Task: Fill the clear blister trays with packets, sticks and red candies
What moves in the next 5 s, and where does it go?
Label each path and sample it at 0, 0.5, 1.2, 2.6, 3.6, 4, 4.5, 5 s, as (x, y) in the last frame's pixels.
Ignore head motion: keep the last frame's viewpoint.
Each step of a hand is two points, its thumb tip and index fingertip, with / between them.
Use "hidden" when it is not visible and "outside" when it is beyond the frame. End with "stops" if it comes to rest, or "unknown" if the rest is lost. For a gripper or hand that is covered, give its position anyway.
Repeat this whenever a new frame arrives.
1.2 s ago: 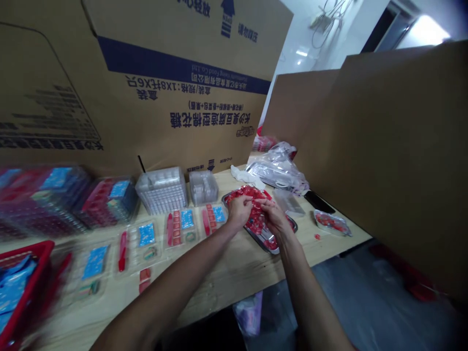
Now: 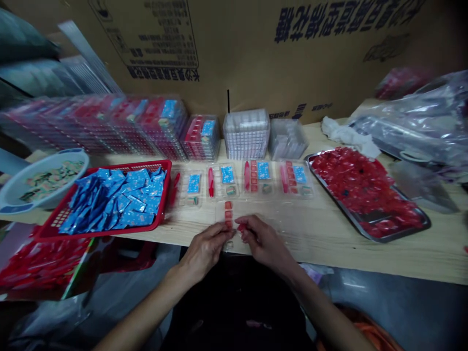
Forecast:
small red candy: (240, 227) (239, 218) (240, 224) (221, 232) hidden hidden hidden hidden
left hand: (227, 241)/(241, 237) (242, 219)/(241, 213) (243, 221)/(239, 214) (215, 253)/(226, 243) (290, 193)/(290, 194) (351, 169)/(351, 166) (305, 173)/(302, 161) (241, 192)/(241, 185)
right hand: (247, 234)/(236, 224) (245, 226)/(237, 216) (246, 223)/(242, 222) (321, 202)/(309, 188) (382, 167)/(391, 167) (337, 173)/(337, 175) (359, 173)/(350, 172) (371, 180)/(364, 174)

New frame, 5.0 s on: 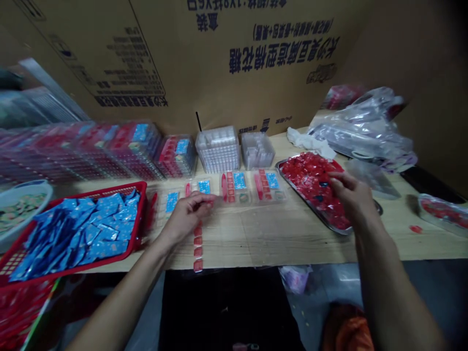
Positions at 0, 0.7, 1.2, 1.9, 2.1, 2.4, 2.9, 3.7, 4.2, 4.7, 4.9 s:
small red candy: hidden (259, 211) (255, 214) (245, 214) (241, 216) (239, 216) (238, 216) (249, 214) (255, 213) (255, 220) (255, 223)
small red candy: hidden hidden hidden hidden hidden hidden hidden hidden hidden (310, 182) (270, 208)
left hand: (214, 206)/(216, 199) (255, 216)/(258, 221) (257, 214)/(257, 210) (246, 213)/(245, 208) (243, 214)/(240, 208) (239, 217)/(237, 211) (238, 217)/(238, 221) (251, 214)/(244, 209) (251, 215)/(256, 216) (253, 221)/(260, 224) (256, 224)/(260, 224)
right hand: (329, 180)/(324, 175) (267, 216)/(259, 210) (258, 222)/(251, 209) (247, 209)/(247, 216) (242, 218)/(240, 218) (240, 221)/(239, 220) (241, 219)/(238, 221) (251, 216)/(246, 209) (304, 192)/(301, 182) (309, 183)/(305, 177) (273, 209)/(271, 203)

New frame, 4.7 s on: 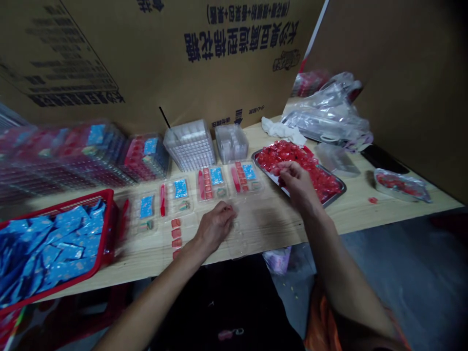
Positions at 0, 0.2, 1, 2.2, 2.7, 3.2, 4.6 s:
small red candy: (280, 172) (244, 202) (227, 214) hidden hidden hidden hidden
left hand: (231, 216)/(238, 218) (233, 219)/(237, 218) (226, 208)/(226, 202) (309, 165)/(308, 155) (258, 137)/(255, 128) (259, 147)/(257, 140) (223, 233)/(229, 230)
right hand: (279, 172)/(276, 168) (247, 203)/(245, 197) (227, 216)/(227, 208) unknown

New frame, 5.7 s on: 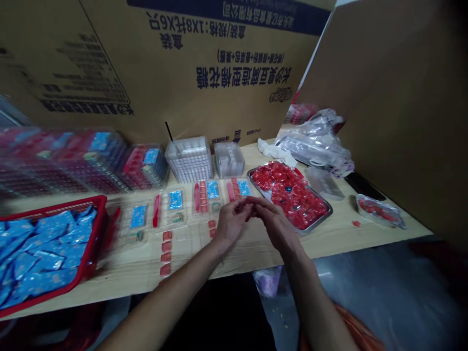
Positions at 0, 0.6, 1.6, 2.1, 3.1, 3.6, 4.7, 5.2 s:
small red candy: hidden hidden (253, 220) (216, 247) (213, 270) hidden (224, 260) (224, 260)
small red candy: hidden hidden hidden hidden hidden hidden (227, 245) (310, 213)
left hand: (254, 203)/(254, 199) (237, 218)/(237, 211) (207, 248)/(208, 244) (214, 247)/(214, 240) (212, 269)/(218, 267) (207, 285)/(215, 282) (204, 282)/(218, 280) (202, 280)/(219, 274)
right hand: (254, 205)/(246, 201) (247, 214)/(244, 210) (258, 227)/(257, 228) (219, 254)/(221, 254) (230, 247)/(223, 242) (215, 252)/(219, 249) (222, 240)/(226, 246) (311, 211)/(308, 208)

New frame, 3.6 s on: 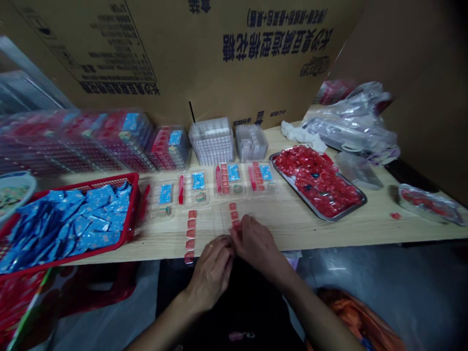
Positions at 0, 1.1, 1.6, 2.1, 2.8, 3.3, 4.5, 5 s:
clear blister insert for red candies: (235, 224) (238, 225) (247, 222) stops
small red candy: hidden (251, 223) (339, 199) (380, 205) stops
small red candy: hidden hidden hidden hidden (291, 175) (255, 193) (243, 202) (245, 203)
right hand: (237, 230)/(241, 228) (247, 217)/(249, 224) (343, 197)/(339, 193) (351, 184)/(343, 176) (292, 168)/(288, 173) (256, 193)/(254, 192) (246, 205)/(242, 206) (250, 202)/(248, 203)

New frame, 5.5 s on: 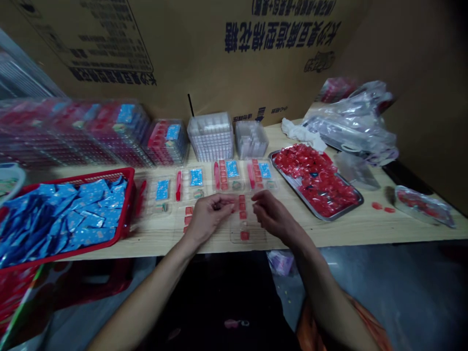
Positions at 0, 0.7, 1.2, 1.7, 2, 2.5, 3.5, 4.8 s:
clear blister insert for red candies: (187, 226) (187, 226) (186, 237) (213, 243) (223, 236) (223, 236) (244, 250) (164, 217)
clear blister insert for red candies: (244, 219) (242, 219) (245, 230) (263, 237) (194, 185) (172, 186) (184, 205) (184, 205)
clear tray with blue packet and red stick: (156, 196) (156, 196) (156, 196) (156, 196) (156, 196) (156, 196) (156, 196) (168, 218)
clear tray with blue packet and red stick: (192, 183) (192, 183) (192, 183) (192, 183) (192, 183) (185, 188) (188, 205) (188, 205)
small red candy: (245, 235) (243, 237) (246, 249) (268, 253) hidden hidden hidden hidden
left hand: (238, 208)/(238, 204) (244, 232)/(247, 238) (189, 250)/(200, 234) (208, 277)/(217, 251) (184, 233)/(180, 209) (188, 211)/(185, 191) (179, 232)/(174, 214) (164, 244)/(154, 229)
right hand: (255, 209)/(252, 206) (257, 224)/(251, 225) (280, 262)/(255, 237) (288, 253)/(274, 245) (224, 187)/(224, 183) unknown

